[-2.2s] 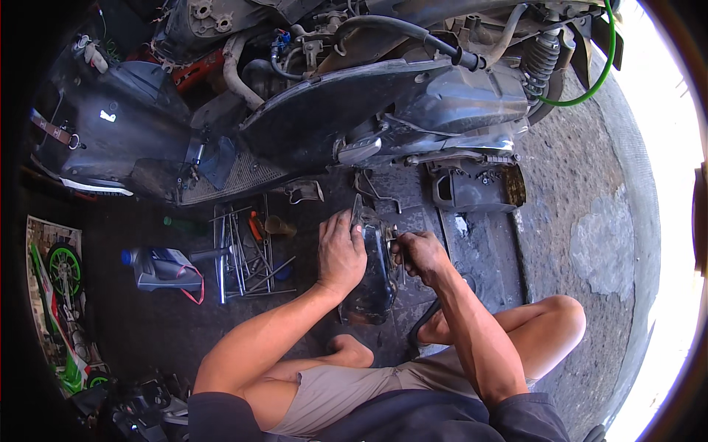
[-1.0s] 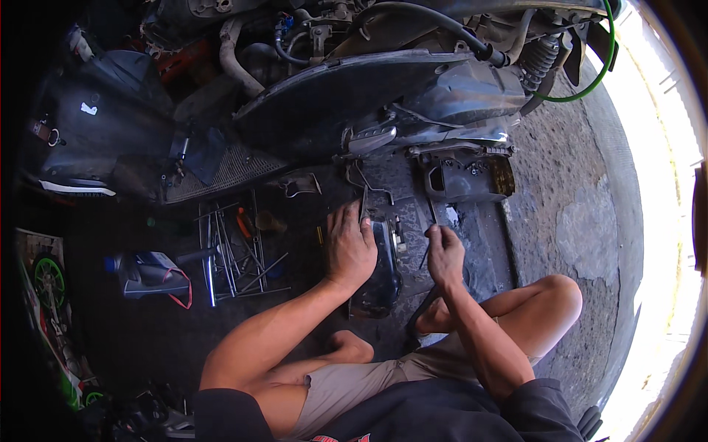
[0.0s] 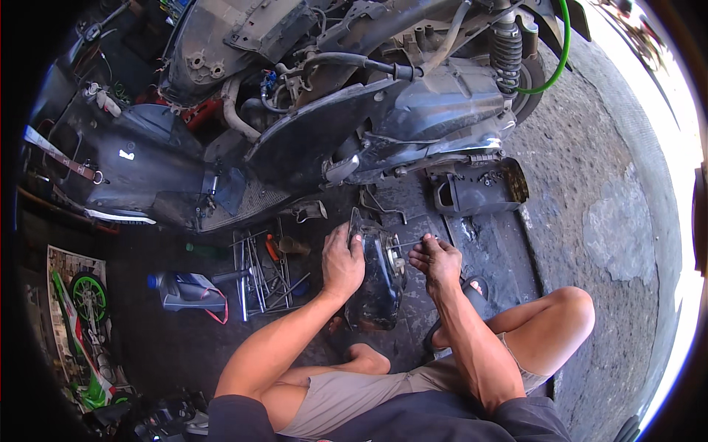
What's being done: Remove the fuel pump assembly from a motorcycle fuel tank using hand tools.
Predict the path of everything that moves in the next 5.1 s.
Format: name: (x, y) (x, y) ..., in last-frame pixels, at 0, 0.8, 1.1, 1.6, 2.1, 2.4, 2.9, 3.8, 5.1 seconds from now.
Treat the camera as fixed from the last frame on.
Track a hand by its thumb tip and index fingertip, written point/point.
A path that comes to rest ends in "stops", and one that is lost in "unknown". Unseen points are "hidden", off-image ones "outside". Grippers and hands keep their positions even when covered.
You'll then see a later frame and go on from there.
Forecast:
black motorcycle fuel tank: (374, 282) (374, 249) (386, 238) (365, 236) (365, 236) (365, 236) (374, 235) (366, 234) (366, 234)
thin metal hex key: (413, 243) (419, 256) (416, 252) (421, 256) (430, 268) (423, 257) (419, 257) (419, 239) hidden
left hand: (356, 237)/(352, 223) (398, 209)/(401, 198) (405, 197)/(405, 189) (411, 246)/(415, 250) (417, 243)/(423, 242) (409, 243)/(416, 250) (331, 243)/(321, 246) (409, 231)/(412, 232) (420, 222)/(422, 220)
right hand: (430, 233)/(422, 241) (437, 263)/(429, 266) (424, 265)/(419, 269) (425, 274)/(426, 253) (426, 277)/(429, 275) (428, 258)/(427, 266) (419, 252)/(420, 256) (425, 240)/(424, 244) (434, 234)/(433, 235)

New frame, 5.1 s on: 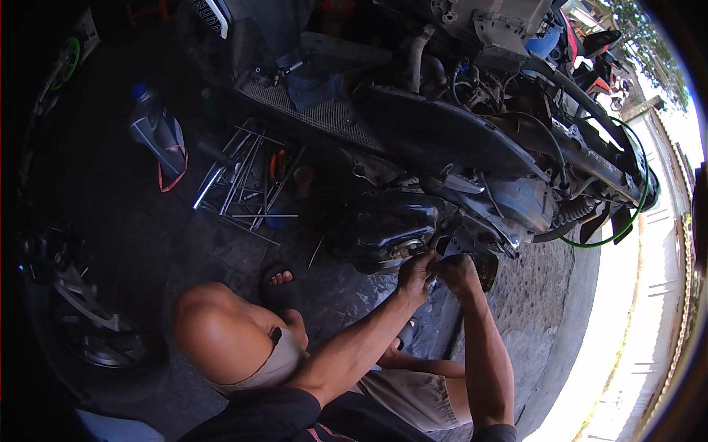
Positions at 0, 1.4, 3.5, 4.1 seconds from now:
left hand: (429, 252)/(431, 252) (421, 239)/(430, 248) (400, 257)/(400, 263) (399, 257)/(401, 262)
right hand: (437, 269)/(431, 268) (434, 271)/(430, 270) (405, 291)/(403, 286) (404, 291)/(408, 284)

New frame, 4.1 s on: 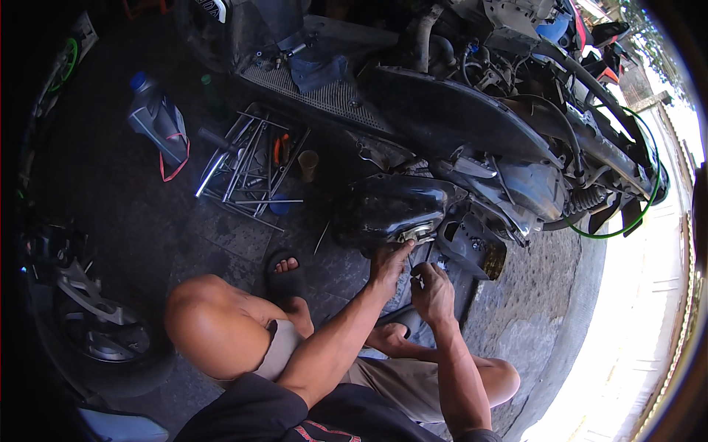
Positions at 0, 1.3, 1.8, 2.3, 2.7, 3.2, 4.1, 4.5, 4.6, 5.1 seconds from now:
left hand: (410, 243)/(412, 248) (409, 239)/(412, 241) (406, 232)/(405, 232) (392, 256)/(398, 258) (403, 250)/(407, 253) (404, 249)/(405, 254) (411, 249)/(412, 251) stops
right hand: (415, 279)/(419, 272) (411, 262)/(411, 264) (410, 261)/(409, 264) (416, 268)/(415, 275) (410, 259)/(404, 268) (406, 281)/(402, 285) (414, 280)/(414, 280) (415, 273)/(411, 277) (413, 273)/(414, 277) (410, 272)/(409, 274)

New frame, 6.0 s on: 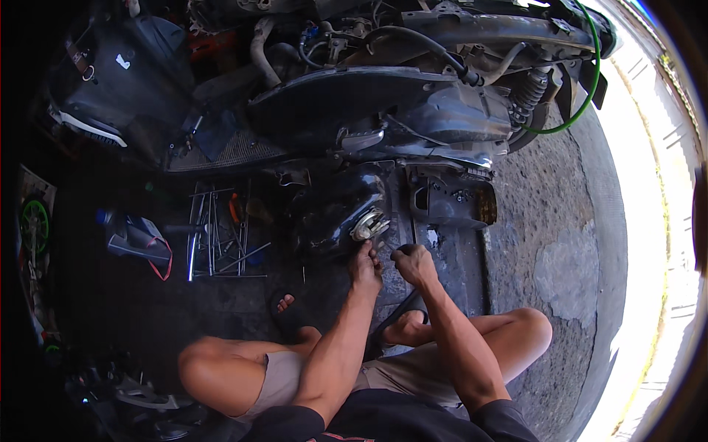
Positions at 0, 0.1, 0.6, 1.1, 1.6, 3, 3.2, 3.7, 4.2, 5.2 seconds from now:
thin metal hex key: (391, 249) (396, 234) (392, 237) (399, 240) (403, 240) (402, 238) (400, 237) (400, 236) (428, 234) hidden
left hand: (368, 240)/(373, 242) (372, 241)/(378, 244) (385, 229)/(385, 231) (388, 227)/(388, 229) (396, 230)/(396, 230) (399, 228)/(400, 232) (397, 228)/(400, 231) (386, 223)/(388, 227) (396, 238)/(403, 240) (379, 272)/(392, 274)
right hand: (395, 251)/(399, 256) (400, 242)/(402, 246) (397, 237)/(396, 240) (401, 243)/(397, 252) (404, 246)/(401, 248) (407, 243)/(404, 245) (408, 244)/(408, 246) (403, 247)/(408, 245) (428, 249)/(427, 248) (388, 275)/(381, 274)

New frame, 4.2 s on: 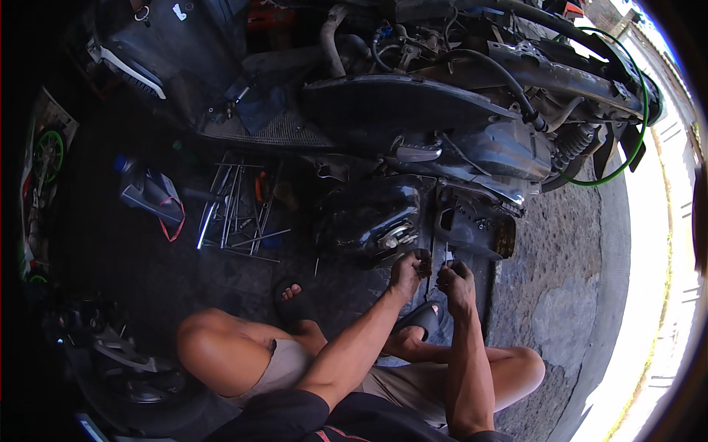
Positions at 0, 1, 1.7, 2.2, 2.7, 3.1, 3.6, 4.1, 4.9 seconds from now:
metal retaining ring: (396, 235) (396, 235) (396, 235) (394, 236) (406, 237) (416, 248) (407, 260) (421, 269) (264, 108)
left hand: (414, 252)/(420, 255) (390, 281)/(401, 286) (362, 260)/(359, 251) (372, 250)/(369, 247) (386, 246)/(385, 239) (399, 261)/(398, 253) (390, 267)/(389, 261) (400, 268)/(399, 257) (257, 114)/(267, 113)
right hand: (444, 269)/(442, 268) (395, 285)/(389, 283) (409, 247)/(401, 249) (397, 242)/(393, 244) (402, 246)/(400, 247) (416, 250)/(413, 253) (436, 256)/(420, 256) (439, 260)/(435, 256) (416, 271)/(409, 280)

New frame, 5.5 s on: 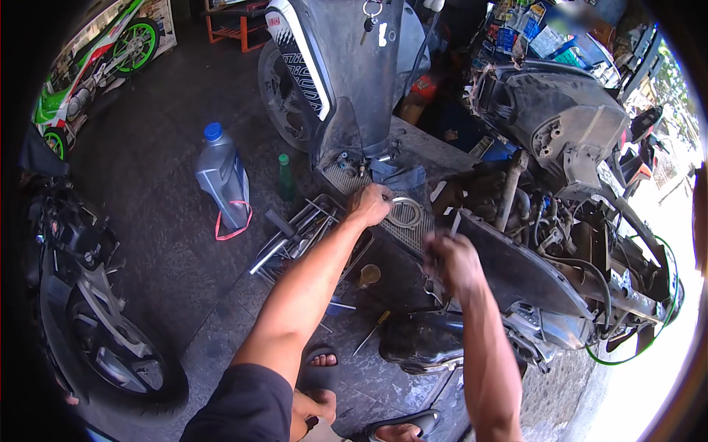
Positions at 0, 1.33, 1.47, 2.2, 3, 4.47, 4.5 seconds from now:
black motorcycle fuel tank: (425, 341) (425, 341) (425, 341) (425, 341) (444, 331) stops
left hand: (395, 202)/(392, 195) (399, 197)/(398, 194) (400, 197)/(399, 195) (438, 312)/(441, 318) (444, 352)/(450, 343) stops
right hand: (437, 240)/(428, 243) (441, 228)/(447, 225) (438, 231)/(445, 225) (464, 379)/(460, 378) (460, 357)/(457, 357) (455, 355)/(448, 358) (454, 353)/(448, 358)

